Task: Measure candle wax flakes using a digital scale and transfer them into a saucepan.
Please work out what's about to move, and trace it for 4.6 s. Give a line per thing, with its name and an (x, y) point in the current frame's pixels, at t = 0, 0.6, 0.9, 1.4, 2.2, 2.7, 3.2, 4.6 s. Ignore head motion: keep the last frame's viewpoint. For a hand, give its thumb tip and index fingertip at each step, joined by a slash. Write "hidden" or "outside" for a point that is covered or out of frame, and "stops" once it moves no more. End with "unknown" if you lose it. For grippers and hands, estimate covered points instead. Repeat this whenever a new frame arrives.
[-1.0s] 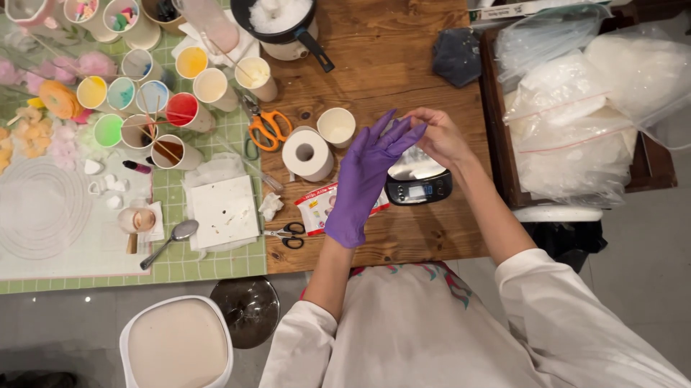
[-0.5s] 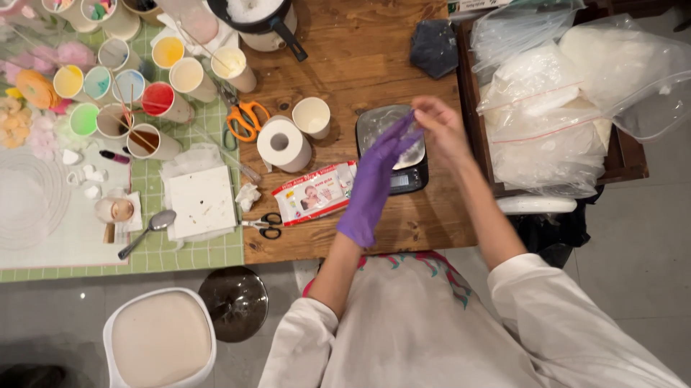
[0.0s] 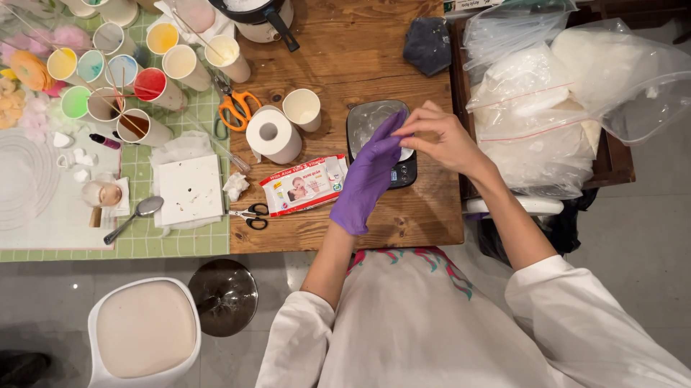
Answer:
purple disposable glove: (369, 174) (380, 185) (361, 172) (387, 128) (398, 117) (387, 98) (390, 104) (381, 106)
left hand: (393, 142)/(399, 115) (393, 135)/(409, 130) (384, 133)/(380, 116) (400, 100)/(397, 89) (412, 101)/(397, 96) (401, 102)/(384, 77) (404, 88)/(380, 86) (368, 81)/(376, 86)
right hand: (402, 147)/(396, 136) (401, 134)/(405, 134) (398, 137)/(397, 130) (407, 165)/(411, 162) (421, 104)/(438, 108) (403, 93)/(416, 95) (397, 116)/(407, 84) (382, 115)/(387, 112)

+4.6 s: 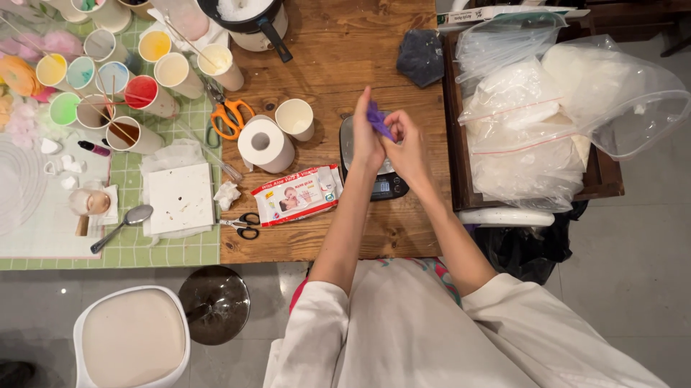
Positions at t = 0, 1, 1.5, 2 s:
purple disposable glove: (378, 121) (400, 100) (447, 80) (431, 136)
left hand: (365, 96)/(373, 100) (432, 91)/(429, 89) (460, 154)/(432, 119) (392, 215)/(394, 191)
right hand: (379, 131)/(384, 128) (423, 90)/(420, 101) (445, 82)/(452, 78) (445, 146)/(458, 125)

